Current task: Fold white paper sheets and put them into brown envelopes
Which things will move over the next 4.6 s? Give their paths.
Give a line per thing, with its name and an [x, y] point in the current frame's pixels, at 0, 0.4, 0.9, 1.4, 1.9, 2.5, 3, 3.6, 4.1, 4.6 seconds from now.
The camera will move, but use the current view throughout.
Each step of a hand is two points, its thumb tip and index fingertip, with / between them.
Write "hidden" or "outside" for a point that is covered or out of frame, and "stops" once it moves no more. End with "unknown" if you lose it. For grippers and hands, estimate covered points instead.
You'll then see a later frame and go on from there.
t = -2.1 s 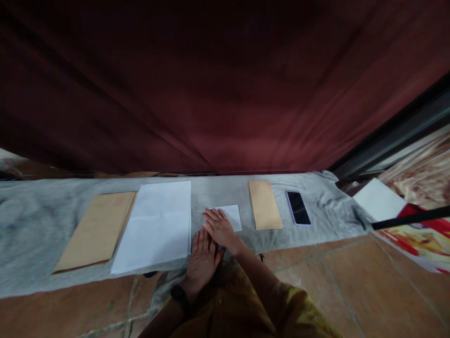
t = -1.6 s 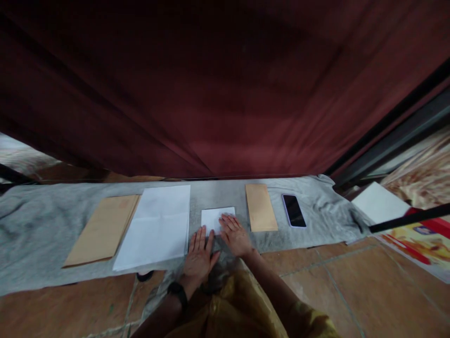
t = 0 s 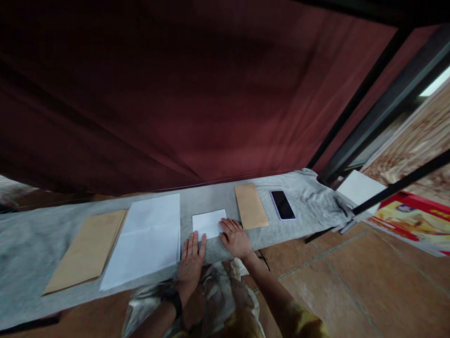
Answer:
left hand: [193, 255]/[204, 236] [196, 254]/[204, 236] [198, 252]/[205, 237] [196, 255]/[204, 237] [195, 257]/[203, 238] [195, 256]/[203, 238] [196, 256]/[205, 237] [198, 257]/[204, 238] [200, 256]/[202, 235] [209, 232]/[201, 220]
right hand: [221, 236]/[219, 224] [221, 236]/[218, 224] [223, 237]/[219, 225] [224, 237]/[220, 224] [223, 238]/[220, 226] [222, 239]/[218, 225] [223, 239]/[219, 226] [204, 232]/[200, 222] [207, 232]/[203, 221] [218, 231]/[215, 218]

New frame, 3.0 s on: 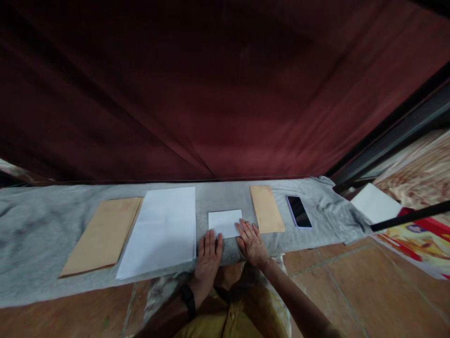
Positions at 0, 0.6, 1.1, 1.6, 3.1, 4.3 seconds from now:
left hand: [211, 253]/[222, 235] [212, 255]/[219, 236] [216, 253]/[218, 232] [224, 230]/[217, 217] [216, 214]/[217, 215] [225, 226]/[224, 215]
right hand: [238, 240]/[235, 226] [221, 230]/[216, 219] [222, 230]/[219, 218] [233, 230]/[231, 216] [241, 213]/[239, 215] [229, 229]/[224, 215]

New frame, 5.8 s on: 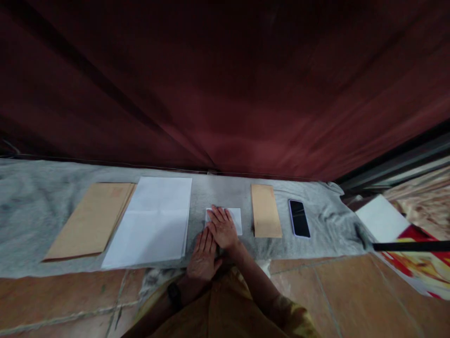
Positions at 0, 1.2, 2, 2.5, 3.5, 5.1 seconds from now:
folded white paper: [224, 221] [220, 223] [221, 224] [223, 222] [223, 221] [225, 209]
left hand: [221, 257]/[216, 234] [219, 230]/[216, 214] [216, 237]/[214, 220] [221, 246]/[218, 226] [219, 245]/[217, 228] [220, 223]/[217, 220]
right hand: [209, 224]/[208, 212] [225, 226]/[224, 213] [224, 225]/[226, 211] [220, 228]/[217, 216] [222, 228]/[222, 215] [232, 223]/[229, 223]

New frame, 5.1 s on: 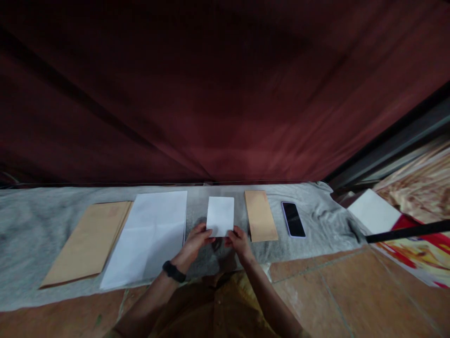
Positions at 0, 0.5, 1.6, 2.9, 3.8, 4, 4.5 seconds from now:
folded white paper: [220, 217] [216, 225] [216, 222] [216, 228] stops
left hand: [215, 230]/[213, 228] [205, 220]/[199, 221] [206, 226]/[203, 226] [222, 234]/[219, 220] [219, 236]/[210, 218] [221, 238]/[211, 220] [219, 239]/[217, 223]
right hand: [228, 230]/[226, 231] [233, 227]/[232, 230] [232, 229]/[230, 231] [222, 236]/[219, 222] [223, 235]/[222, 222] [227, 235]/[225, 222] [228, 233]/[228, 219]

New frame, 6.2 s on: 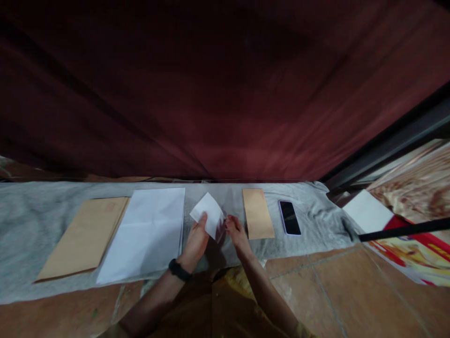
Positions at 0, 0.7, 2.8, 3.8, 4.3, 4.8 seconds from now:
brown envelope: [84, 236] [84, 236] [130, 227] [169, 235] [174, 242] [178, 242]
right hand: [228, 220]/[228, 218] [232, 224]/[231, 226] [221, 232]/[226, 219] [193, 237]/[192, 235] [204, 236]/[198, 236] [213, 231]/[213, 225]

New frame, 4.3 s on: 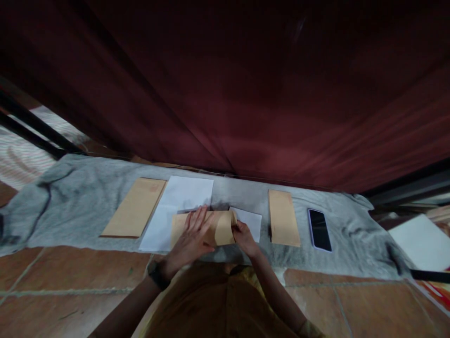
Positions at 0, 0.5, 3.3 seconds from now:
left hand: [215, 245]/[214, 216] [218, 244]/[223, 216] [208, 239]/[221, 213]
right hand: [229, 229]/[223, 228] [237, 226]/[237, 220] unknown

